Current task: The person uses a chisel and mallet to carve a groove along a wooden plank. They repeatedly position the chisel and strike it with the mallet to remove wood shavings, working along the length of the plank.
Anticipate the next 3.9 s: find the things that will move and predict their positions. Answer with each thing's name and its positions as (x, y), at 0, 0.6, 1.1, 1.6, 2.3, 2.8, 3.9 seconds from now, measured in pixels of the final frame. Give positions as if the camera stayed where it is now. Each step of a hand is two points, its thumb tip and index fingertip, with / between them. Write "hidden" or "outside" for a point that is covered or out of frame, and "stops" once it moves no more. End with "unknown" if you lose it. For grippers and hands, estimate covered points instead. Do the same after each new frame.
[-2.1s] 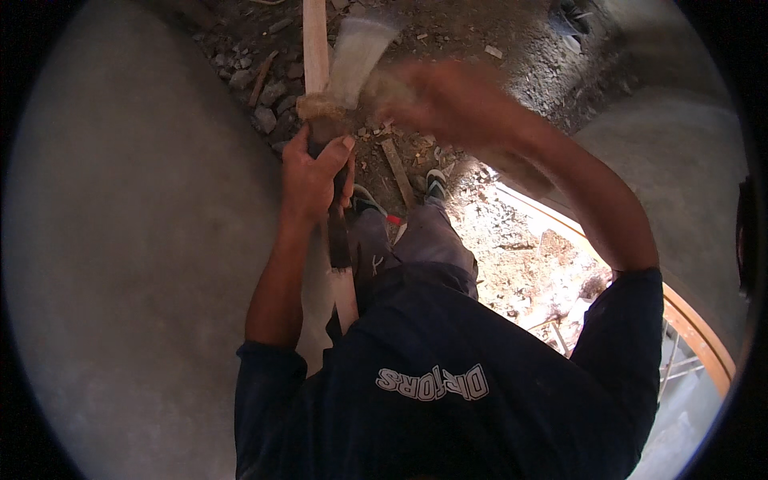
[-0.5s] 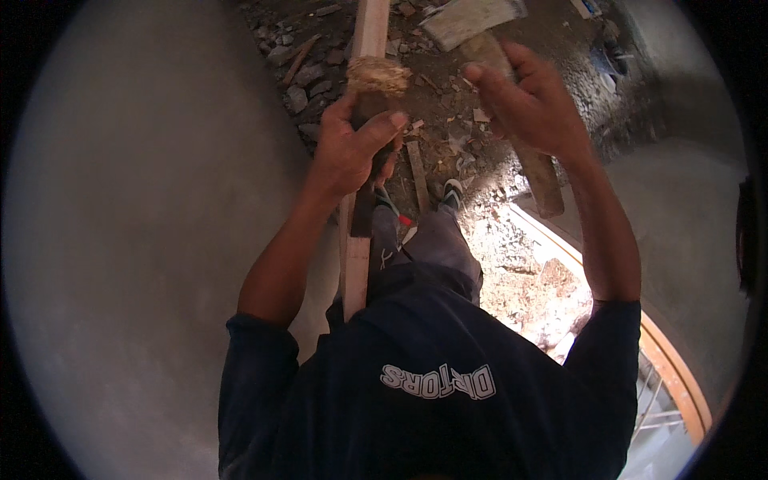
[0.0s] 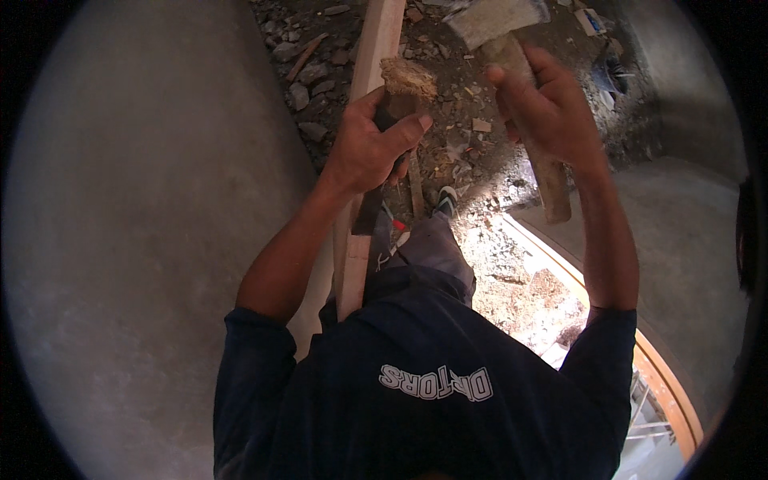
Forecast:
chisel with frayed wooden handle: (388, 144) (388, 145) (382, 148) (387, 159) (389, 154) (382, 161) (382, 160)
wooden-handled hatchet (mallet): (522, 96) (546, 91) (521, 86) (572, 96) (560, 104) (511, 108) (532, 105)
left hand: (427, 117)/(420, 115) (421, 124)/(414, 120) (413, 118)/(406, 113) (419, 140)/(415, 132) (422, 136)/(418, 126) (415, 137)/(409, 127) (414, 134)/(409, 129)
right hand: (490, 67)/(489, 72) (506, 45)/(510, 45) (478, 49)/(481, 52) (522, 20)/(520, 35) (511, 49)/(514, 37) (474, 99)/(472, 88) (474, 81)/(470, 73)

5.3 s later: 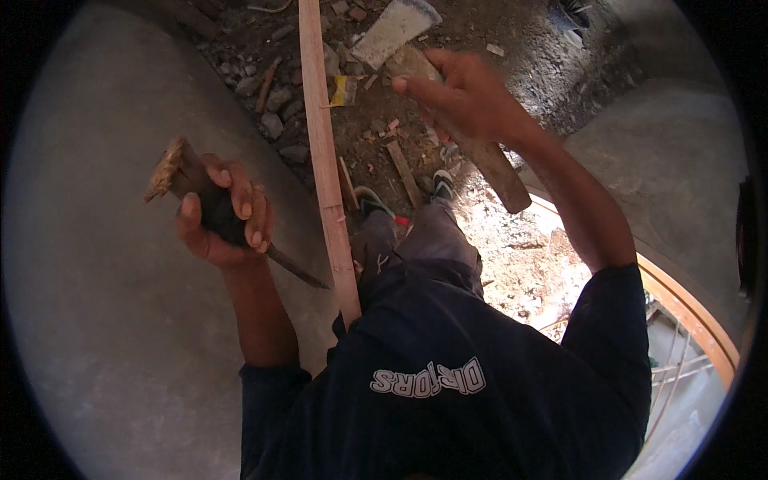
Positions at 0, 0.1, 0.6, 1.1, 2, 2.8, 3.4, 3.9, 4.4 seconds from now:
chisel with frayed wooden handle: (228, 218) (242, 221) (296, 212) (300, 224) (344, 231) (338, 210) (237, 166) (285, 225) (245, 249)
wooden-handled hatchet (mallet): (442, 102) (439, 119) (437, 156) (439, 166) (578, 255) (486, 159) (503, 148) (348, 194) (409, 172)
left hand: (187, 199)/(222, 178) (201, 201)/(238, 180) (310, 204)/(307, 175) (297, 224)/(311, 195) (374, 262)/(358, 219) (368, 229)/(357, 190) (204, 140)/(216, 112) (316, 223)/(286, 199) (213, 234)/(224, 227)
right hand: (397, 85)/(405, 86) (396, 111)/(403, 110) (400, 152)/(406, 150) (407, 159)/(417, 160) (474, 328)/(468, 175) (450, 190)/(433, 150) (476, 135)/(464, 122) (325, 215)/(331, 168) (373, 164)/(384, 138)

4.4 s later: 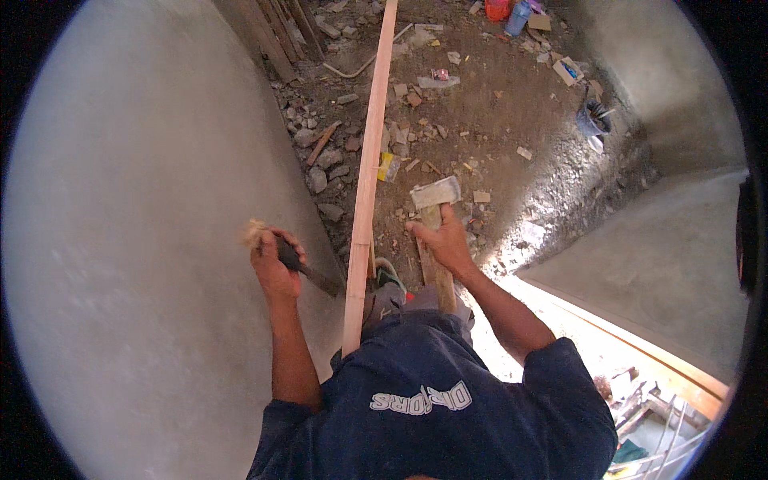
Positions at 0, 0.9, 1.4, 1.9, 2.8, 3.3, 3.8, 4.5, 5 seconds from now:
chisel with frayed wooden handle: (290, 257) (308, 214) (391, 248) (419, 260) (428, 259) (423, 260) (426, 258) (432, 257) (346, 185)
wooden-handled hatchet (mallet): (437, 238) (444, 243) (454, 246) (495, 275) (508, 314) (512, 318) (515, 309) (519, 299) (493, 288)
left hand: (270, 233)/(278, 233) (283, 197)/(295, 187) (407, 266)/(397, 219) (461, 278)/(463, 251) (467, 274)/(469, 251) (462, 274)/(463, 254) (463, 272)/(465, 252) (469, 273)/(475, 243) (347, 177)/(359, 163)
right hand: (411, 224)/(423, 207) (426, 218)/(429, 222) (440, 217)/(442, 220) (491, 243)/(489, 247) (511, 274)/(503, 282) (514, 279)/(506, 286) (527, 274)/(517, 279) (526, 259)/(518, 264) (498, 246)/(493, 251)

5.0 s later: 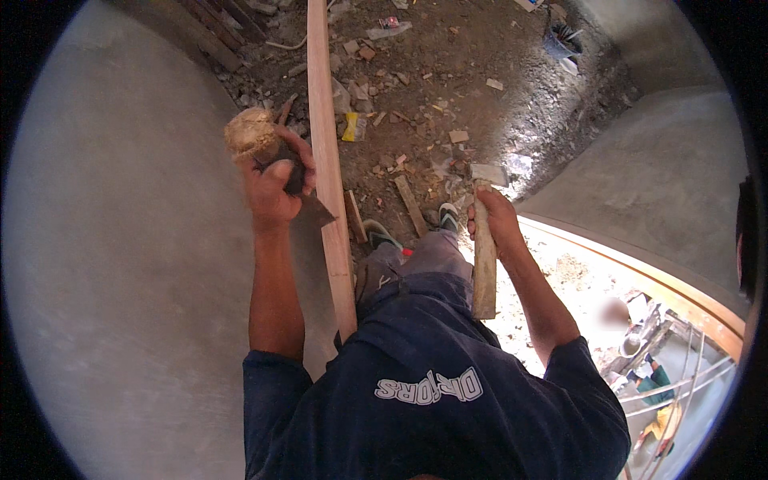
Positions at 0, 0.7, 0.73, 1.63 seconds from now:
chisel with frayed wooden handle: (283, 168) (281, 187) (280, 186) (276, 191)
wooden-handled hatchet (mallet): (485, 235) (475, 235) (475, 234) (469, 236)
left hand: (280, 159)/(293, 139) (292, 182)/(298, 154) (290, 183)/(296, 154) (290, 191)/(295, 156)
right hand: (480, 188)/(476, 195) (466, 190)/(462, 193) (466, 188)/(461, 191) (458, 190)/(454, 194)

